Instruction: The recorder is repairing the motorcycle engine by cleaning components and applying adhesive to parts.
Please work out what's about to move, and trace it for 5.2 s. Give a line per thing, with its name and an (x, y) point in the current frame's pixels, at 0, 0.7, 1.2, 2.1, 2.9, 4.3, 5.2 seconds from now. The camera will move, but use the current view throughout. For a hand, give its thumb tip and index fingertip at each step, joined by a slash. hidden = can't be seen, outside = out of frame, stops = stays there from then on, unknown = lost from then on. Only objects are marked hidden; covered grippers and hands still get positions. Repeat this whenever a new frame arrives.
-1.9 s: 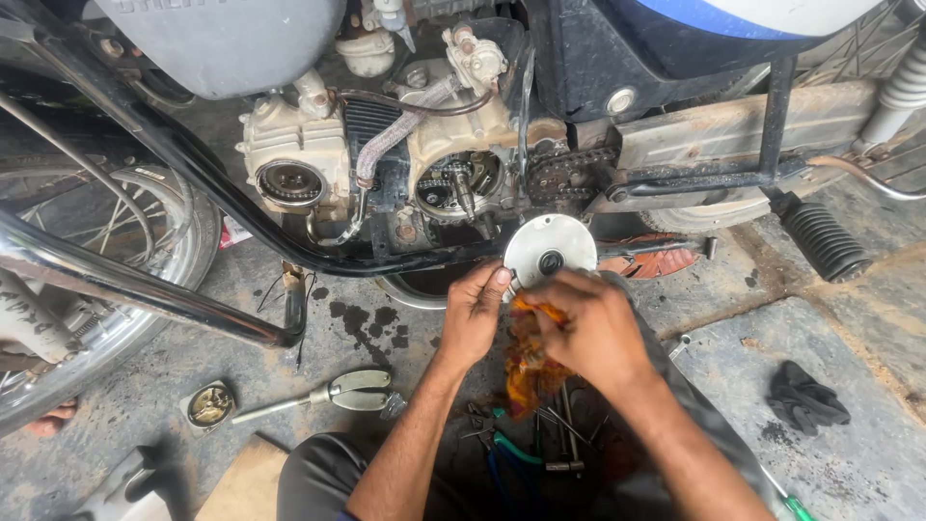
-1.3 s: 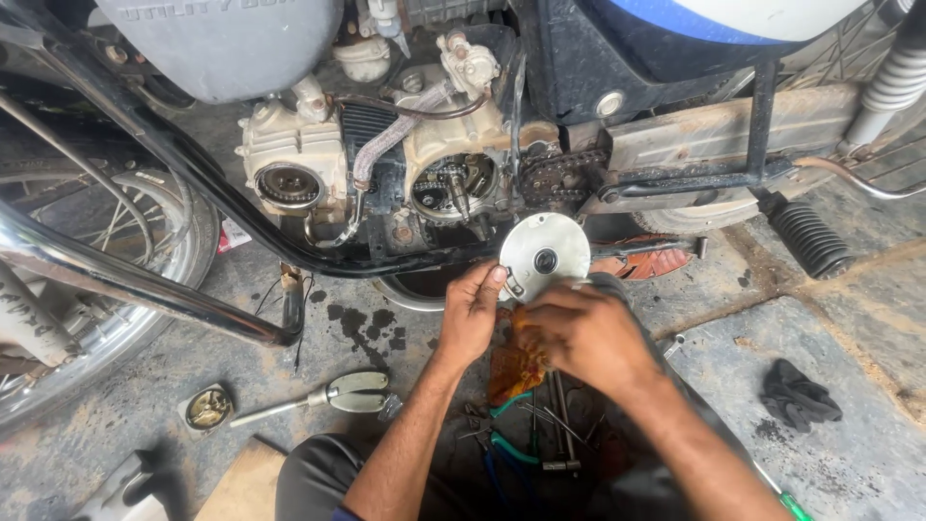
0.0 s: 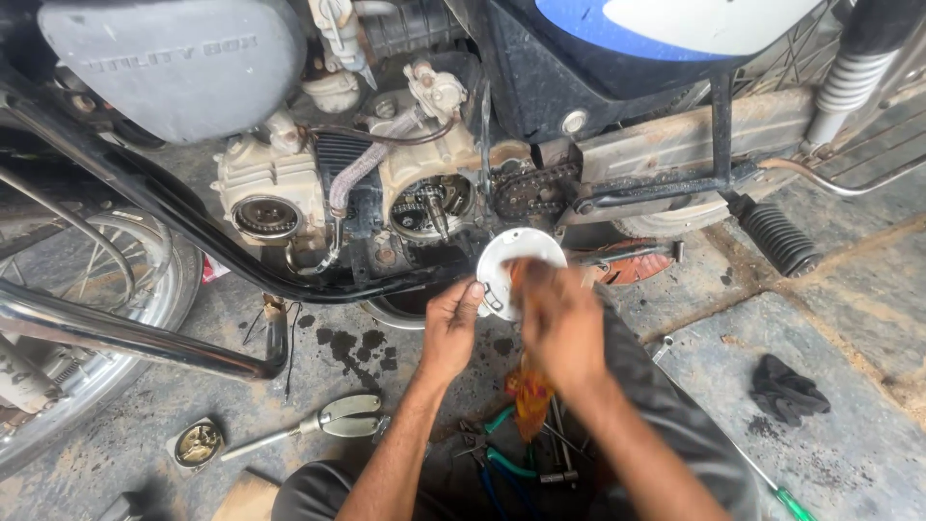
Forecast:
orange and maroon rag: (530, 376) (526, 398) (528, 403) (508, 343) (508, 336) (493, 348) (513, 348)
left hand: (481, 286)/(492, 276) (476, 291)/(488, 277) (477, 292)/(490, 286) (488, 297)/(487, 282) stops
right hand: (533, 296)/(524, 279) (556, 346)/(547, 329) (514, 311)/(516, 289) (518, 270)/(522, 258) (522, 266)/(528, 259) (513, 290)/(518, 283) (541, 296)/(530, 289)

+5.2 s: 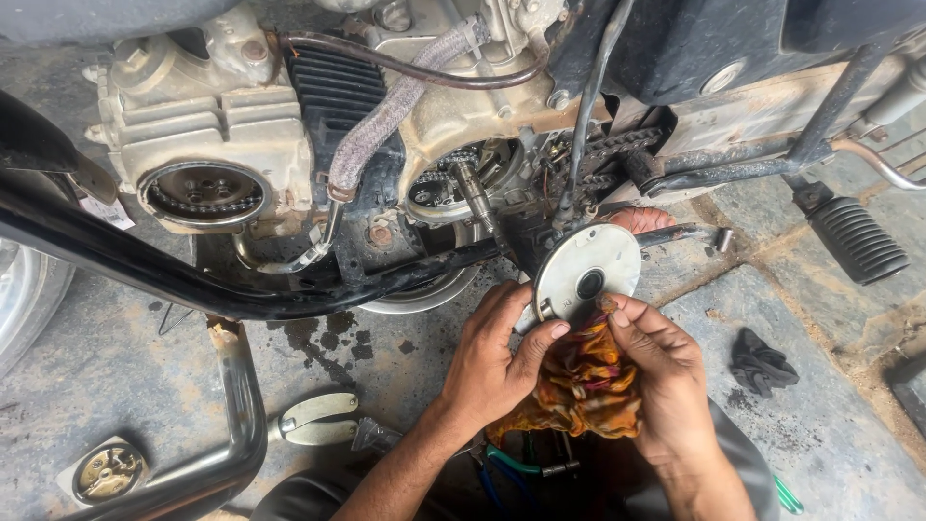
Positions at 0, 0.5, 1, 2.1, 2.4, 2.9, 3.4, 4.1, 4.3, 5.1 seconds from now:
round silver stator plate: (587, 279) (578, 289) (583, 301) (561, 285) stops
orange and maroon rag: (579, 381) (565, 466) (576, 397) (540, 386) (545, 383) (549, 373) (541, 387) (538, 389) (539, 384) (551, 373)
left hand: (562, 327)/(551, 291) (535, 316)/(537, 291) (536, 325)/(545, 307) (528, 319)/(535, 298) (534, 320)/(537, 297) (536, 318)/(537, 293) (529, 313)/(535, 294) (524, 313)/(536, 295) (525, 312)/(536, 292) (536, 314)/(533, 291)
right hand: (622, 317)/(602, 301) (619, 485)/(623, 483) (632, 365)/(623, 343) (578, 316)/(570, 307) (579, 303)/(580, 285) (583, 300)/(580, 284) (565, 314)/(566, 294) (629, 324)/(596, 304) (605, 338)/(586, 302) (597, 303)/(592, 285)

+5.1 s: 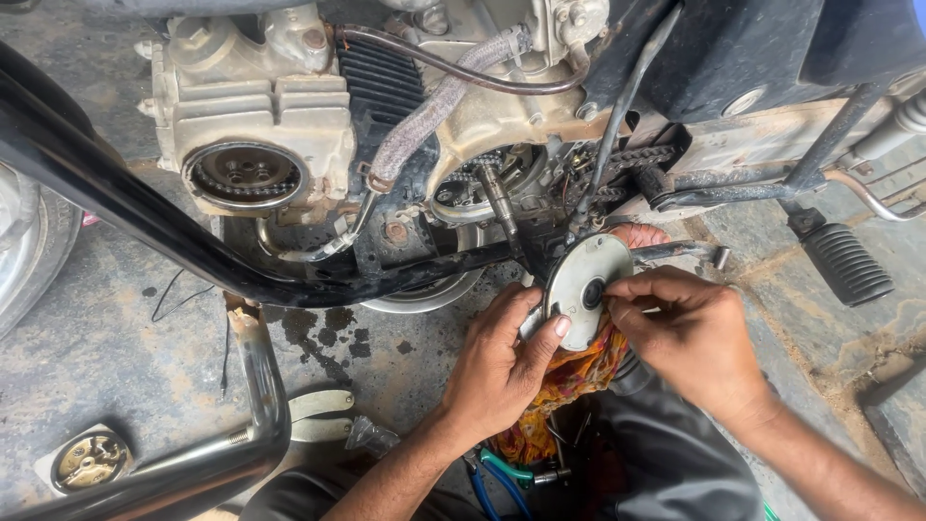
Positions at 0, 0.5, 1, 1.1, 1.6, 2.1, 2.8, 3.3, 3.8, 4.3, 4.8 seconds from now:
right hand: (616, 315)/(612, 296) (622, 303)/(614, 289) (621, 298)/(623, 284) (618, 298)/(620, 284) (604, 321)/(602, 292) (610, 314)/(612, 296) (602, 317)/(602, 303) (609, 321)/(603, 307) (596, 315)/(597, 309) (592, 315)/(589, 309) (600, 302)/(592, 300)

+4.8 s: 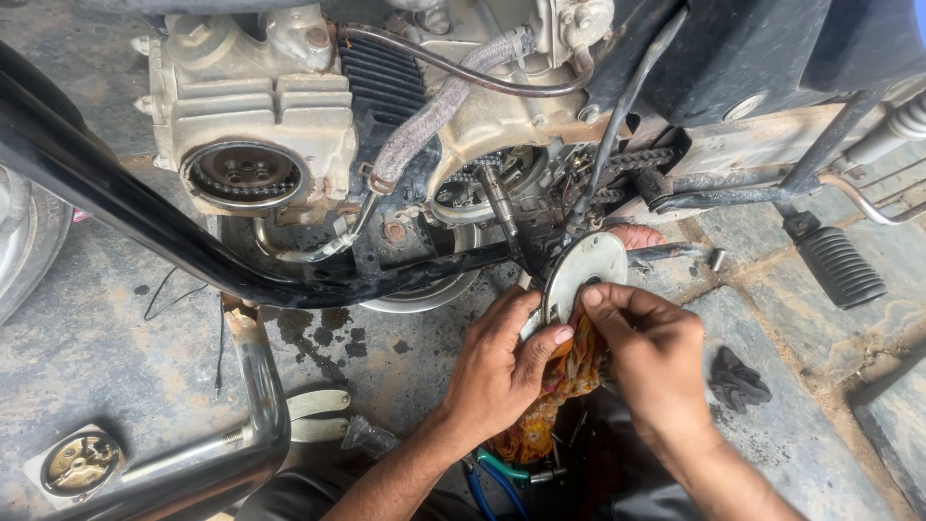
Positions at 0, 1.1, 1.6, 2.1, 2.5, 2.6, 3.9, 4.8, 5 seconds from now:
round silver stator plate: (586, 284) (585, 314) (585, 304) (584, 292) (589, 298) (590, 300) (590, 288) (586, 313) (583, 311)
orange and maroon rag: (567, 370) hidden (588, 361) (583, 319) (590, 310) (592, 339) (569, 322) (647, 442) (605, 392)
left hand: (565, 331)/(550, 301) (500, 302)/(531, 297) (506, 309)/(538, 304) (507, 309)/(545, 311) (509, 310)/(554, 309) (507, 308)/(549, 300) (513, 307)/(549, 301) (507, 300)/(537, 304) (512, 305)/(539, 301)

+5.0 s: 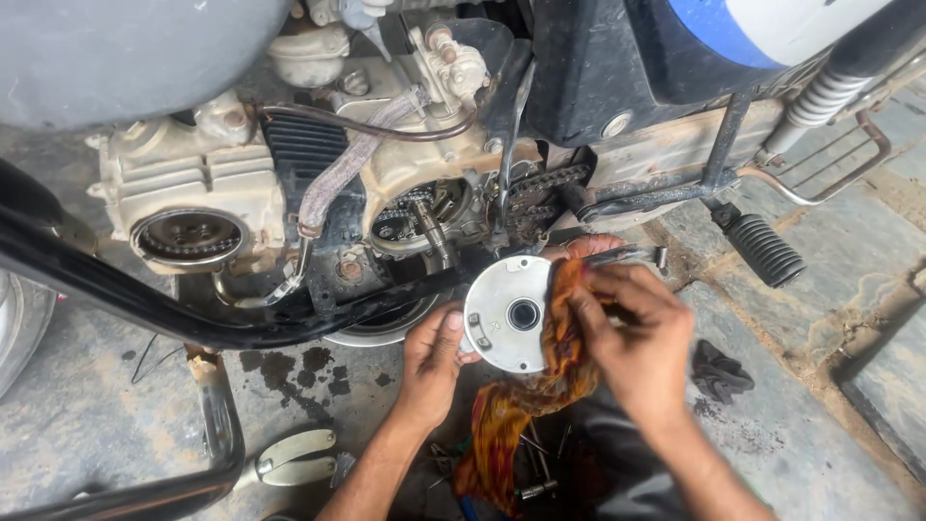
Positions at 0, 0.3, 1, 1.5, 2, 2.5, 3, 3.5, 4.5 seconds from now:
round silver stator plate: (521, 314) (523, 314) (519, 307) (506, 298) (505, 297) (511, 297) (511, 296) (512, 300) (511, 309)
orange and maroon rag: (543, 384) (509, 405) (505, 407) (502, 410) (512, 402) (519, 377) (523, 373) (527, 368) (512, 428)
left hand: (456, 318)/(481, 312) (450, 315)/(480, 313) (462, 327)/(485, 315) (462, 326)/(477, 305) (468, 325)/(480, 305) (472, 327)/(485, 310) (471, 326)/(484, 309) (471, 328)/(482, 313) (448, 322)/(472, 309)
right hand: (580, 306)/(585, 284) (558, 370)/(568, 365) (532, 263)/(536, 260) (517, 271)/(516, 267) (520, 258)/(522, 254) (529, 263)/(534, 257) (528, 268)/(530, 261) (544, 256)/(544, 249) (535, 377)/(530, 374)

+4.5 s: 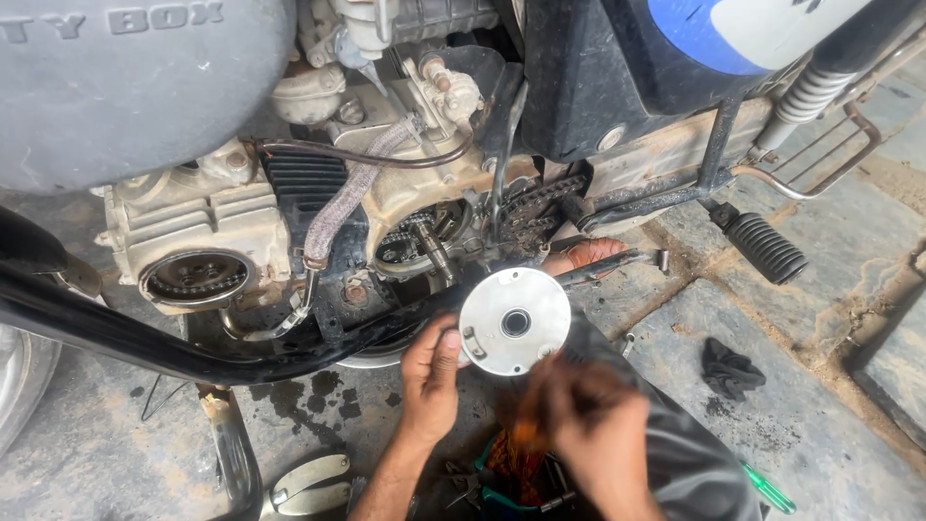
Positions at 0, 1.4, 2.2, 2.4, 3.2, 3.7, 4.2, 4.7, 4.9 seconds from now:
round silver stator plate: (515, 321) (470, 326) (467, 314) (470, 315) (434, 322) (440, 319) (533, 293) (527, 285) (518, 280)
orange and maroon rag: (524, 441) (619, 516) outside outside outside (612, 432) (565, 477) (615, 459) (605, 455)
left hand: (455, 338)/(477, 324) (483, 350)/(520, 344) (484, 342)/(515, 327) (490, 343)/(518, 327) (494, 340)/(528, 338) (442, 373)/(533, 342) (614, 401)/(534, 320) (606, 401)/(504, 305) (596, 402)/(488, 307)
right hand: (543, 389)/(539, 385) (598, 421)/(612, 404) (606, 426)/(613, 400) (610, 422)/(617, 413) outside/(624, 512) (595, 459)/(610, 432) (616, 443)/(619, 417) (662, 440)/(663, 413) (651, 436)/(653, 411)

